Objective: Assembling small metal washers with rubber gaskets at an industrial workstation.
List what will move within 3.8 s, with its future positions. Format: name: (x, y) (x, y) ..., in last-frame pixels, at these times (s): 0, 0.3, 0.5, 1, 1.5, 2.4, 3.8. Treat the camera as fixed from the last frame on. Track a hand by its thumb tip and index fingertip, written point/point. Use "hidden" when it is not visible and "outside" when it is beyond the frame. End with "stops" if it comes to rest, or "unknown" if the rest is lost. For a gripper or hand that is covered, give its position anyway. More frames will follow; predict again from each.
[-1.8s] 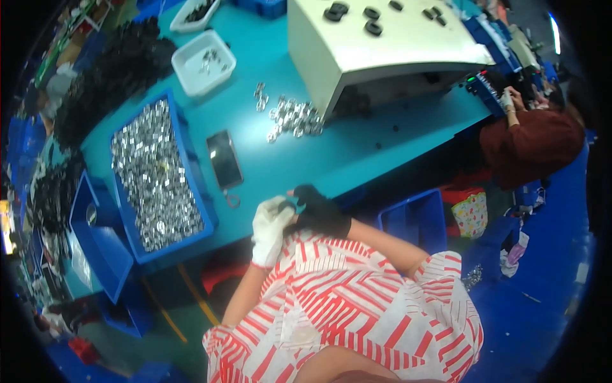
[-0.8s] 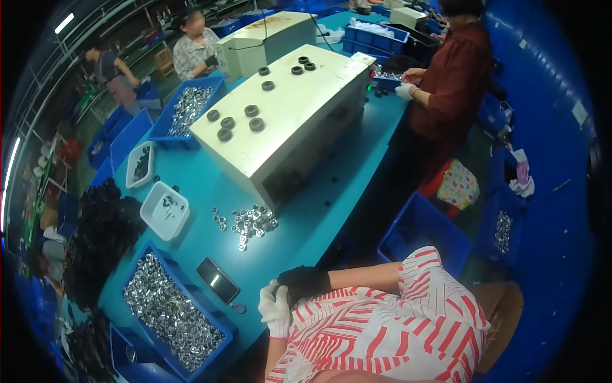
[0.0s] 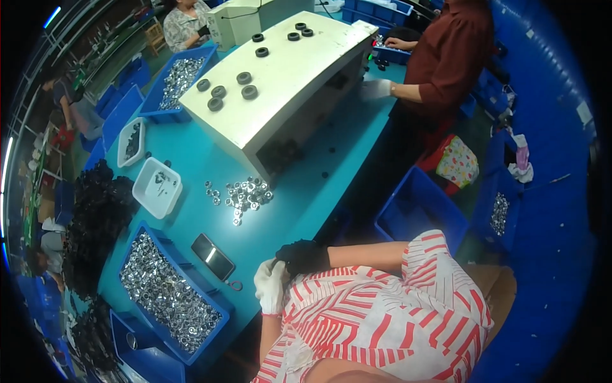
black rubber ring with metal insert: (275, 265) (280, 260) (283, 256) (279, 266) (279, 268) (287, 267) (282, 266)
left hand: (283, 262)/(281, 259) (278, 253)/(279, 246) (277, 258)/(279, 250) (282, 266)/(273, 257) (285, 268)/(275, 257) (287, 273)/(282, 260) (280, 272)/(277, 258)
right hand: (290, 272)/(283, 261) (287, 261)/(280, 252) (291, 254)/(280, 248) (292, 272)/(281, 261) (293, 273)/(280, 261) (292, 266)/(286, 262) (294, 272)/(279, 257)

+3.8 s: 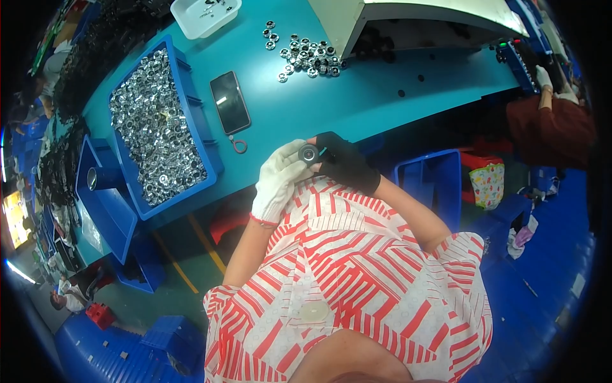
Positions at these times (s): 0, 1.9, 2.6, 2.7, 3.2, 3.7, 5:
black rubber ring: hidden hidden (324, 144) (319, 151) (312, 150) (310, 149) (285, 159)
left hand: (306, 162)/(308, 142) (281, 152)/(284, 150) (323, 158)/(309, 128) (325, 165)/(314, 135) (303, 155)/(303, 141) (301, 152)/(307, 142) (277, 152)/(286, 145)
right hand: (317, 168)/(311, 143) (363, 65)/(363, 44) (337, 134)/(323, 139) (333, 139)/(322, 145) (317, 162)/(315, 136) (316, 162)/(313, 137) (338, 88)/(340, 78)

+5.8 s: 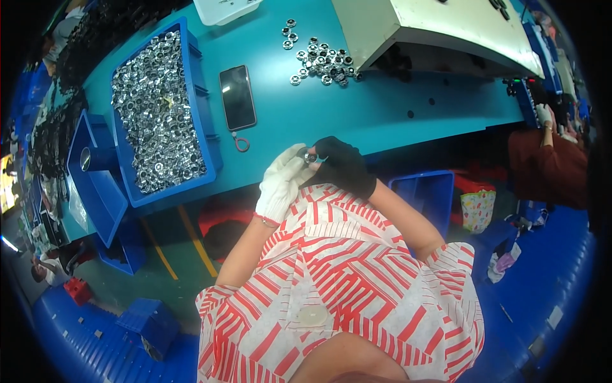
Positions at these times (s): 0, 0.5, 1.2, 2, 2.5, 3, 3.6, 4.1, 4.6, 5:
black rubber ring: (308, 157) (312, 156) hidden hidden (318, 148) (310, 153) (311, 161) (311, 164) (313, 158) (315, 166)
left hand: (299, 157)/(305, 145) (312, 159)/(309, 145) (315, 155)/(310, 143) (311, 152)/(310, 145) (321, 147)/(322, 139) (315, 158)/(315, 145) (317, 171)/(310, 145) (318, 174)/(312, 146) (312, 167)/(313, 150) (314, 171)/(316, 153)
right hand: (318, 165)/(317, 152) (316, 171)/(316, 154) (316, 166)/(319, 155) (312, 159)/(308, 148) (320, 159)/(316, 138) (319, 163)/(315, 147) (321, 158)/(316, 158) (317, 163)/(317, 159) (321, 170)/(319, 153) (321, 179)/(317, 155)

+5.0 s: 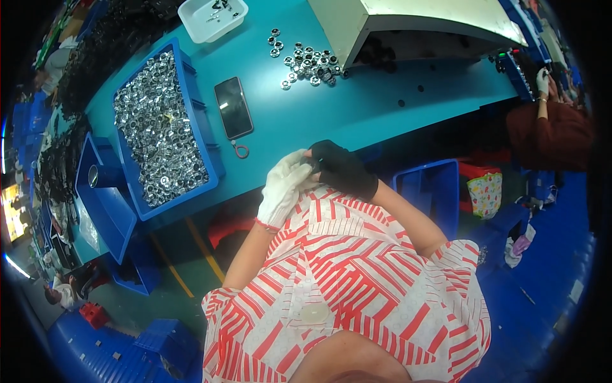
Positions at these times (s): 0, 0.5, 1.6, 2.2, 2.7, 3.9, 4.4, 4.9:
left hand: (310, 168)/(311, 151) (309, 169)/(309, 154) (309, 166)/(302, 147) (300, 157)/(302, 145) (301, 161)/(301, 148) (300, 168)/(296, 161) (293, 174)/(289, 166) (312, 158)/(310, 151)
right hand: (319, 176)/(312, 153) (314, 178)/(309, 160) (316, 155)/(312, 157) (314, 169)/(313, 152) (315, 172)/(307, 149) (366, 132)/(365, 127) (382, 79)/(384, 74) (355, 133)/(339, 135)

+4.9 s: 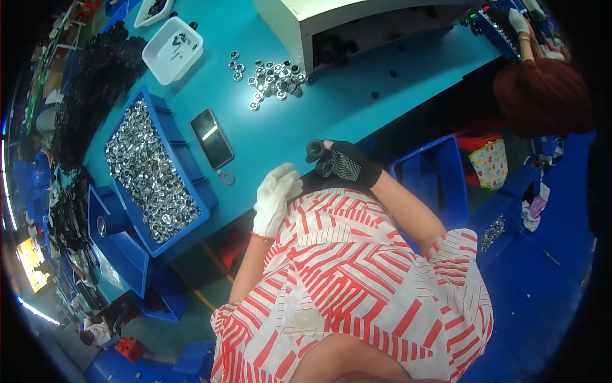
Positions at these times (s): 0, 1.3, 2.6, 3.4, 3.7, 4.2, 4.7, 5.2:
black rubber ring: (315, 149) (288, 182) (281, 172) (271, 178) (284, 174) (285, 175) (286, 178) (292, 180)
shiny metal washer: hidden hidden hidden (288, 147) (295, 160) (289, 174) (289, 178) hidden
left hand: (291, 176)/(291, 167) (288, 190)/(282, 167) (285, 177)/(283, 169) (272, 182)/(271, 169) (277, 177)/(279, 166) (282, 179)/(287, 166) (293, 181)/(284, 165) (300, 183)/(290, 170)
right hand: (329, 141)/(314, 146) (296, 185)/(288, 168) (332, 100)/(329, 90) (296, 142)/(288, 140) (303, 159)/(294, 154) (298, 179)/(292, 165) (298, 185)/(290, 166) (301, 190)/(299, 172)

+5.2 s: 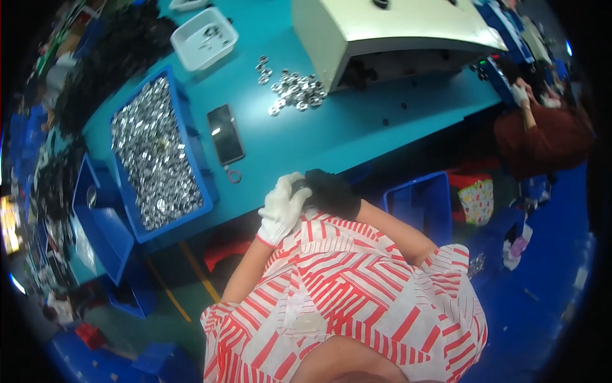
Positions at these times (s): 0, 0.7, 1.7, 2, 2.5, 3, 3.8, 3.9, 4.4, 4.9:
black rubber ring: (299, 187) hidden (340, 167) (329, 169) (305, 173) (303, 172) (308, 174) (305, 175) (309, 179) (304, 173)
shiny metal washer: hidden hidden (339, 168) hidden hidden hidden hidden hidden hidden (304, 173)
left hand: (308, 190)/(299, 177) (317, 181)/(315, 173) (338, 164)/(338, 160) (327, 174)/(328, 163) (301, 175)/(301, 163) (305, 179)/(297, 161) (312, 186)/(306, 164) (311, 186)/(303, 162) (313, 186)/(305, 164) (309, 179)/(299, 161)
right hand: (306, 197)/(306, 181) (316, 188)/(317, 177) (336, 181)/(338, 159) (326, 184)/(323, 160) (313, 169)/(308, 162) (306, 168)/(306, 165) (317, 178)/(313, 177) (313, 180)/(311, 175) (317, 179)/(317, 179) (316, 169)/(309, 167)

